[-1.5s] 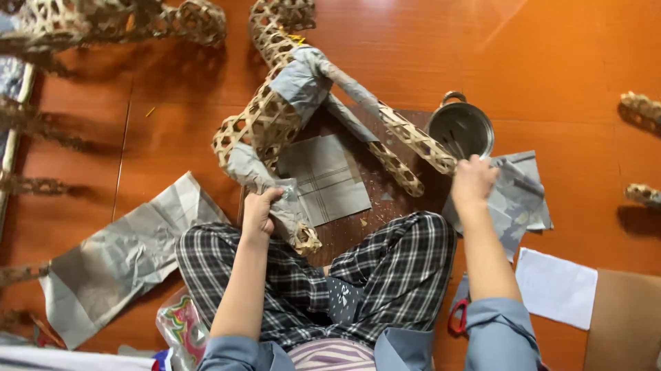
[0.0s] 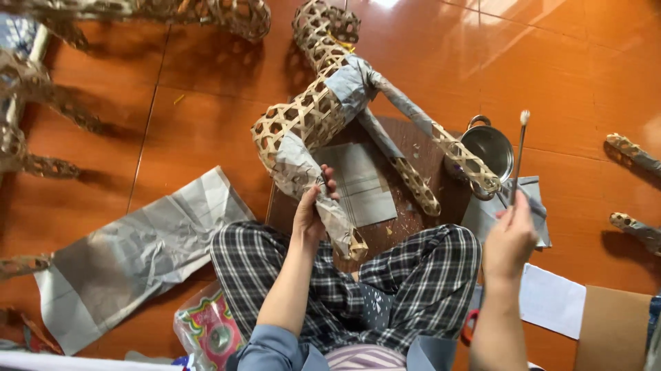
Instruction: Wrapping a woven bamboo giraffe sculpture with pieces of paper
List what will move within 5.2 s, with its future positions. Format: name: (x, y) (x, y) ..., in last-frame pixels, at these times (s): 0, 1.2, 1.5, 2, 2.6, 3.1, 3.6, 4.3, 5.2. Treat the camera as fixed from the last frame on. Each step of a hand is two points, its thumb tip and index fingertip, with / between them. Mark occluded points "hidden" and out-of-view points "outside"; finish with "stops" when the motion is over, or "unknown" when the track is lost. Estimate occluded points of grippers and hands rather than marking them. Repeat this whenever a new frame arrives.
woven bamboo giraffe partly wrapped in paper: (322, 106) (348, 2) stops
pair of wooden glue sticks: (518, 163) (488, 178) stops
crumpled grey paper sheet with brown patch: (143, 260) (142, 253) (142, 258) (135, 265) (158, 235) (169, 217) (126, 248) (172, 216) (172, 216)
long grey paper sheet with plaid lines: hidden hidden hidden hidden hidden (261, 191) (311, 177) (346, 180) (373, 157)
left hand: (318, 188)/(324, 168) (214, 204)/(211, 207) (237, 201)/(217, 203) (208, 205)/(204, 215) (238, 197)/(235, 191) (253, 183)/(240, 183) (98, 247)/(87, 251) (279, 199)/(277, 187) (292, 177)/(295, 170)
right hand: (507, 212)/(513, 192) (427, 196)/(425, 204) (423, 200)/(421, 216) (420, 201)/(421, 218) (254, 196)/(246, 192) (247, 194)/(257, 189) (386, 167)/(392, 168) (346, 205)/(345, 185) (408, 130)/(411, 139)

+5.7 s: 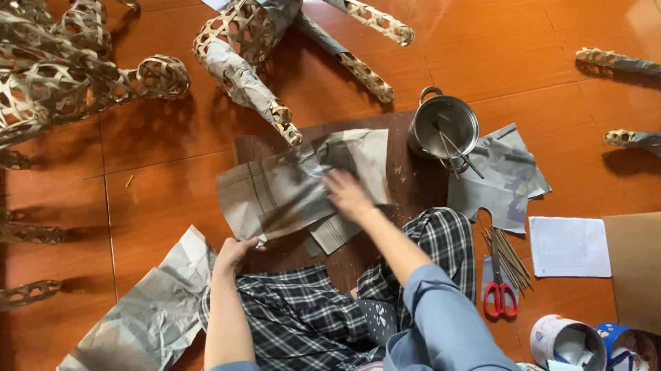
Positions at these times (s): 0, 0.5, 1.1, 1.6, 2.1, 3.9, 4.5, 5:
pair of wooden glue sticks: (458, 151) (454, 144) (434, 146) (383, 238) (388, 154) hidden (295, 191) (244, 182)
left hand: (261, 239)/(249, 242) (254, 238)/(243, 229) (256, 231)/(247, 222) (253, 238)/(247, 224) (250, 241)/(251, 225) (249, 219)/(243, 217) (251, 219)/(251, 214) (252, 220)/(251, 216)
right hand: (327, 197)/(327, 181) (462, 162)/(466, 155) (439, 176)/(436, 169) (386, 240)/(385, 231) (388, 195)/(390, 169) unknown

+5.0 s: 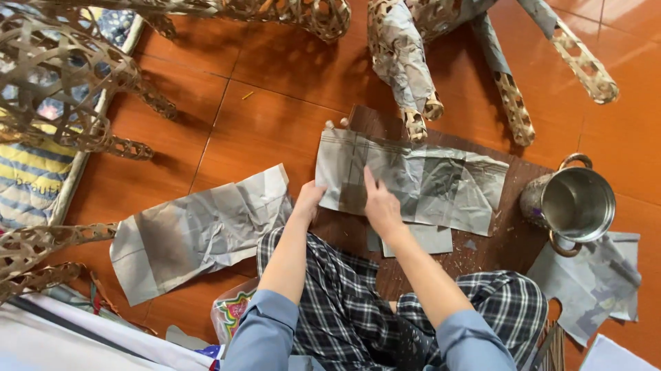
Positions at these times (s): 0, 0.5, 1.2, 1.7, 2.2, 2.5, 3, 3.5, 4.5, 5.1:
pair of wooden glue sticks: (356, 153) (374, 227) (387, 207) (399, 198) (479, 256) (489, 254) (512, 214) (501, 229) (434, 224) (490, 235)
left hand: (332, 187)/(331, 182) (316, 174)/(323, 176) (331, 186)/(327, 180) (328, 184)/(325, 178) (327, 186)/(325, 178) (325, 186)/(323, 177) (326, 190)/(324, 182) (321, 188)/(320, 181) (327, 192)/(320, 180) (328, 192)/(320, 182)
right hand: (374, 199)/(366, 171) (388, 266)/(384, 248) (405, 218)/(404, 211) (407, 213)/(407, 208) (472, 281)/(471, 285) (489, 283)/(493, 282) (499, 242)/(503, 235) (475, 250)/(479, 237) (433, 249)/(433, 232) (465, 259)/(463, 261)

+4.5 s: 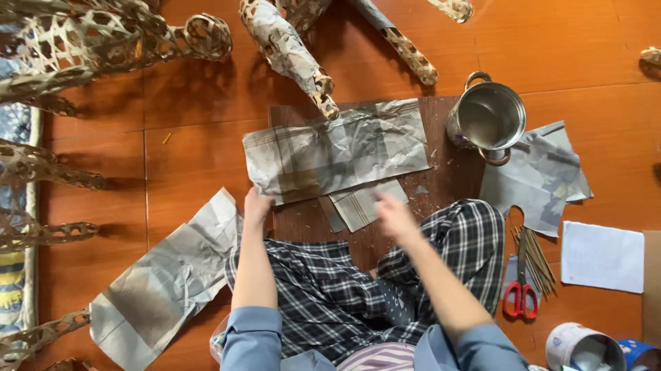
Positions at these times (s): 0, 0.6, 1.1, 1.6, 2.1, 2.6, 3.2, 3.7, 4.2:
woven bamboo giraffe partly wrapped in paper: (289, 14) (289, 14) (289, 14) (289, 14) outside (266, 46) (359, 126) (357, 153) (359, 161)
pair of wooden glue sticks: (370, 185) (427, 174) (491, 149) (499, 145) stops
long grey paper sheet with plaid lines: (336, 149) (340, 155) (340, 161) (332, 163) stops
left hand: (274, 197)/(265, 188) (277, 196)/(267, 191) (278, 196)/(269, 191) (268, 196)/(251, 173) (274, 183)/(269, 176) (361, 152)/(333, 144) (344, 219)/(327, 202) (341, 226)/(328, 205) (346, 243)/(336, 218)
right hand: (377, 207)/(373, 193) (416, 205)/(415, 208) (488, 180)/(480, 177) (407, 145)/(401, 144) (314, 91)/(314, 50) (372, 184)/(362, 129) (386, 240)/(384, 214) (381, 235)/(377, 214) (384, 246)/(380, 227)

